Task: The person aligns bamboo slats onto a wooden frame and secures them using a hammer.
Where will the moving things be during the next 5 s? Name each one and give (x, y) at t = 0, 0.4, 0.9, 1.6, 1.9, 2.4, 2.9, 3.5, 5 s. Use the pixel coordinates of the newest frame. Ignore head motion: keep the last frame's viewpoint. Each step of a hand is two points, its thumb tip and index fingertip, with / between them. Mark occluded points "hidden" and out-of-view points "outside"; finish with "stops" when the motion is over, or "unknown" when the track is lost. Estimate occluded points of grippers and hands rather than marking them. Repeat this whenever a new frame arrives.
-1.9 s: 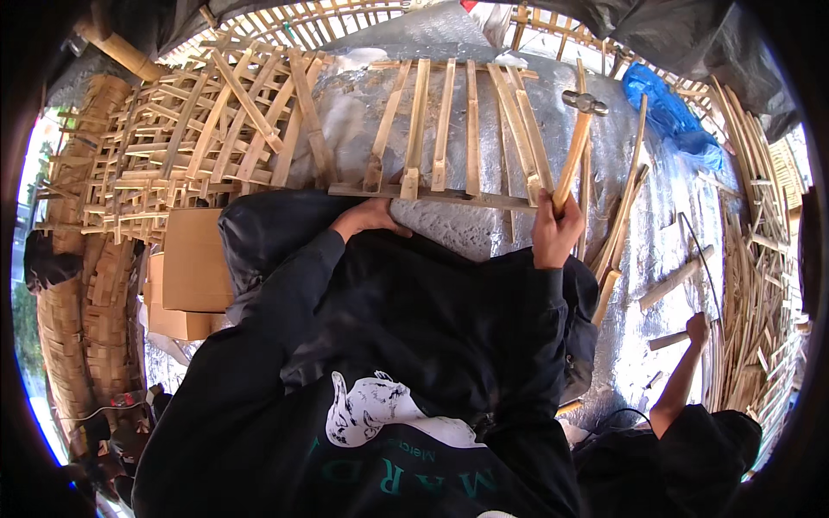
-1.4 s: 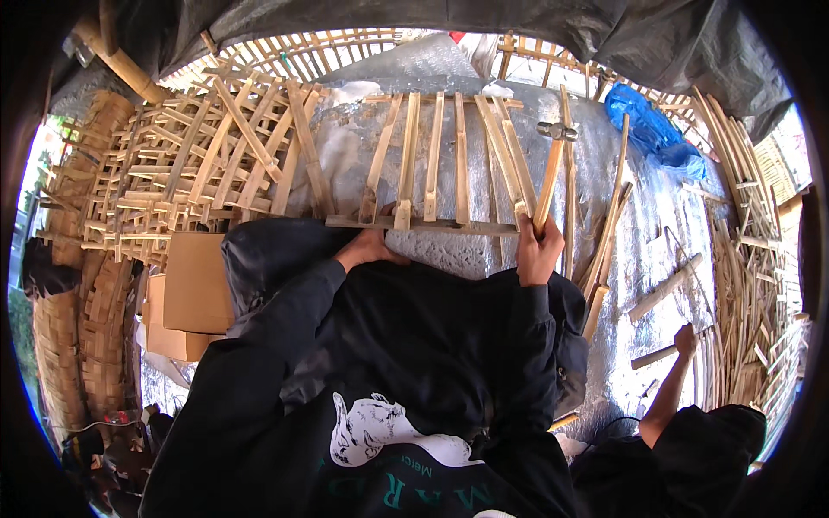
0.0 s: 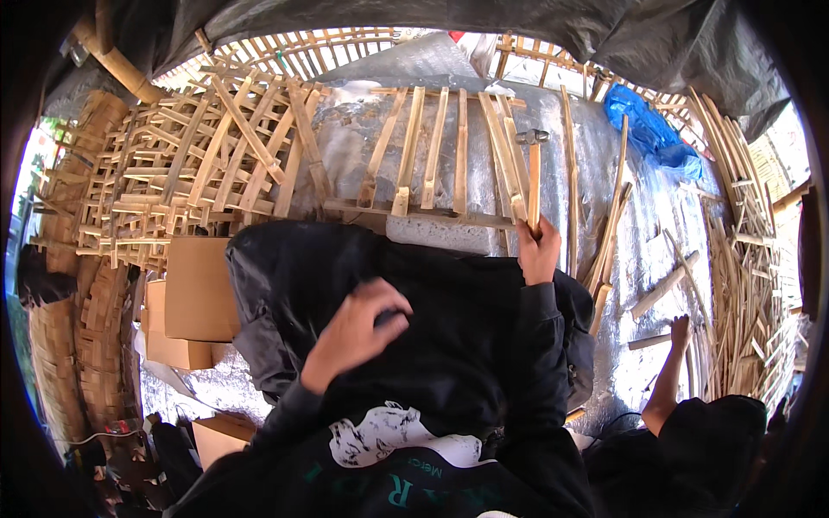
hammer with wooden handle: (534, 183) (530, 184) (528, 185) (523, 187) (524, 184) (522, 185) (520, 185) (514, 190) (489, 197)
left hand: (404, 325)/(405, 309) (354, 514)/outside outside outside outside outside (428, 240)/(439, 216) (419, 226)/(439, 187) (417, 231)/(435, 185)
right hand: (520, 221)/(525, 224) (519, 222)/(527, 234) (517, 223)/(527, 234) (515, 224)/(525, 233) (515, 223)/(525, 232) (515, 223)/(527, 233) (515, 224)/(526, 234) (505, 228)/(525, 237) (489, 230)/(503, 242)

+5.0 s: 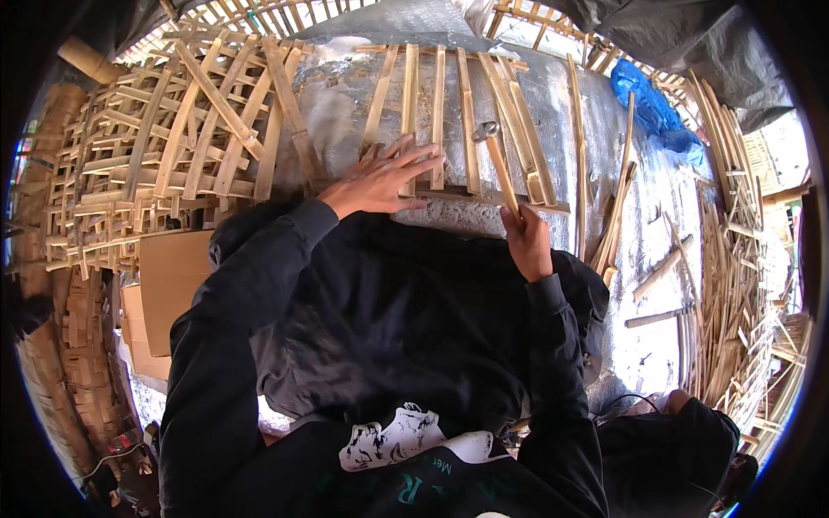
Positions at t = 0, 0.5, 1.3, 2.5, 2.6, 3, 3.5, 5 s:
hammer with wooden handle: (501, 174) (484, 193) (472, 194) (490, 174) (482, 187) (475, 194) (478, 181) (498, 177)
left hand: (421, 208)/(441, 158) (413, 228)/(443, 158) stops
right hand: (502, 210)/(514, 223) (493, 233)/(504, 250) (491, 231)/(501, 245) (499, 226)/(509, 234) stops

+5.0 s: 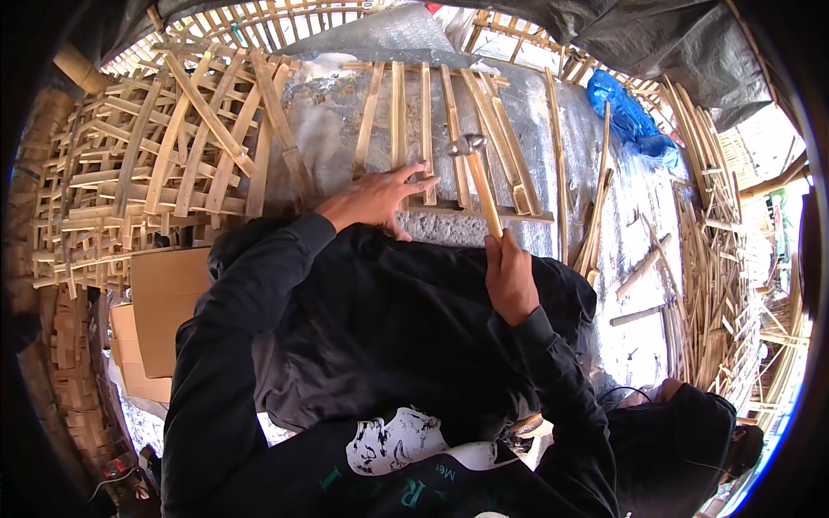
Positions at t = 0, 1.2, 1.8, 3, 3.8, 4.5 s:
hammer with wooden handle: (483, 190) (458, 253) (469, 251) (459, 258) (466, 261) (473, 250)
right hand: (484, 241)/(495, 244) (467, 294)/(480, 299) (465, 291)/(477, 297) (463, 294)/(475, 301) (469, 300)/(481, 304) (460, 295)/(473, 298)

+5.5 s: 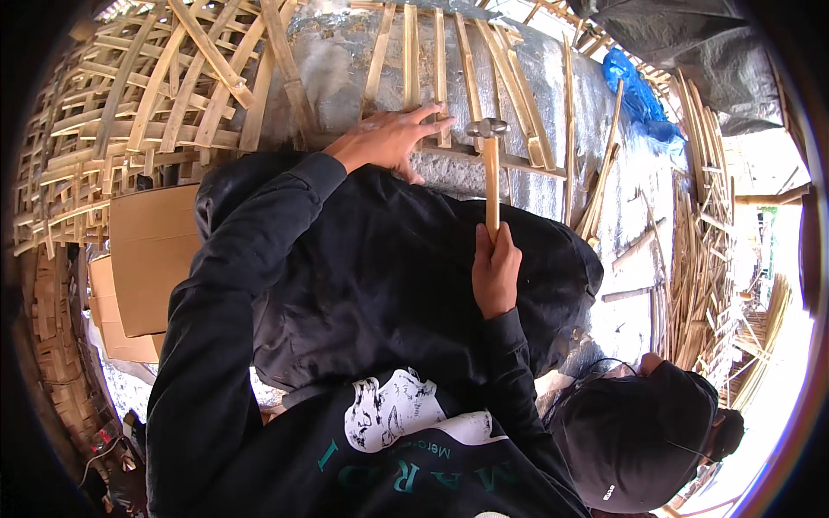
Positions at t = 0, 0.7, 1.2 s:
hammer with wooden handle: (492, 183) (489, 160) (500, 153)
right hand: (478, 227)/(490, 241) (493, 201)/(505, 214) (501, 199)/(512, 213)

